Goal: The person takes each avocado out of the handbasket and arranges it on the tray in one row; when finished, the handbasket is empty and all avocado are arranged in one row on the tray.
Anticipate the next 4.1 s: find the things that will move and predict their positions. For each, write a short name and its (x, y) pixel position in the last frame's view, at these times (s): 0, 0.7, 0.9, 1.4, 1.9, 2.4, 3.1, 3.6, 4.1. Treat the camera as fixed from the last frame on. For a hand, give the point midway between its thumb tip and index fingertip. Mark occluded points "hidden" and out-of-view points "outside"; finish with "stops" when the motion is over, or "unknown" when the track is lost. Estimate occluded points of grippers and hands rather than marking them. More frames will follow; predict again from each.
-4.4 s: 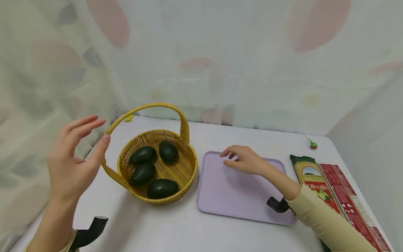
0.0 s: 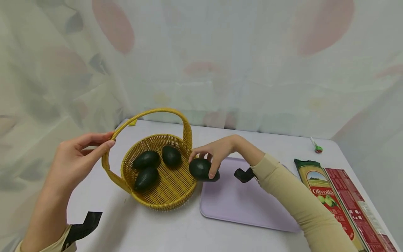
dark green avocado: (203, 170) (215, 169) stops
right hand: (194, 171) (209, 167) (211, 167) (212, 166) (210, 163) (210, 163) (211, 157) (195, 154) (173, 155)

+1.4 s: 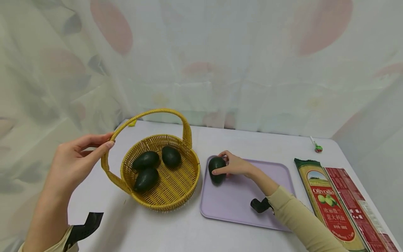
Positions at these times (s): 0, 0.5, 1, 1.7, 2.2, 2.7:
right hand: (212, 166) (210, 164) (210, 163) (211, 157) (195, 154) (173, 156)

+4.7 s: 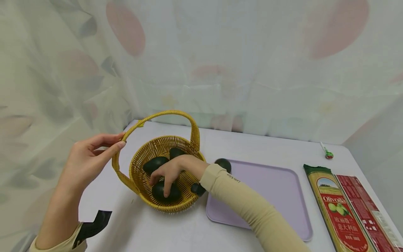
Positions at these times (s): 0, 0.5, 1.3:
dark green avocado: (166, 191) (167, 193) (175, 183)
right hand: (151, 193) (155, 198) (163, 187)

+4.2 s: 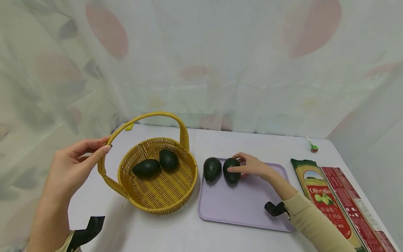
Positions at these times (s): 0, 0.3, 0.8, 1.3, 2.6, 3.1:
right hand: (226, 165) (225, 165) (224, 165) (225, 161) (184, 156) (160, 160)

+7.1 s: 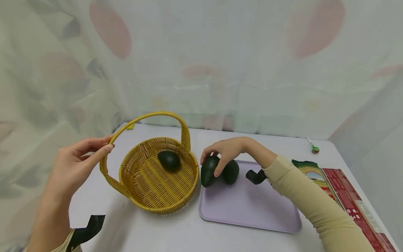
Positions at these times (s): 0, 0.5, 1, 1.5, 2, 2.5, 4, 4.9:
dark green avocado: (210, 172) (233, 172) (248, 175) stops
right hand: (204, 171) (227, 172) (241, 173) (241, 173) (242, 168) (241, 164) (183, 155) (159, 154)

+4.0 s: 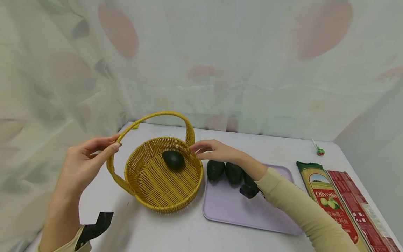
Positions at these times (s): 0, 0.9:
right hand: (188, 154) (164, 154)

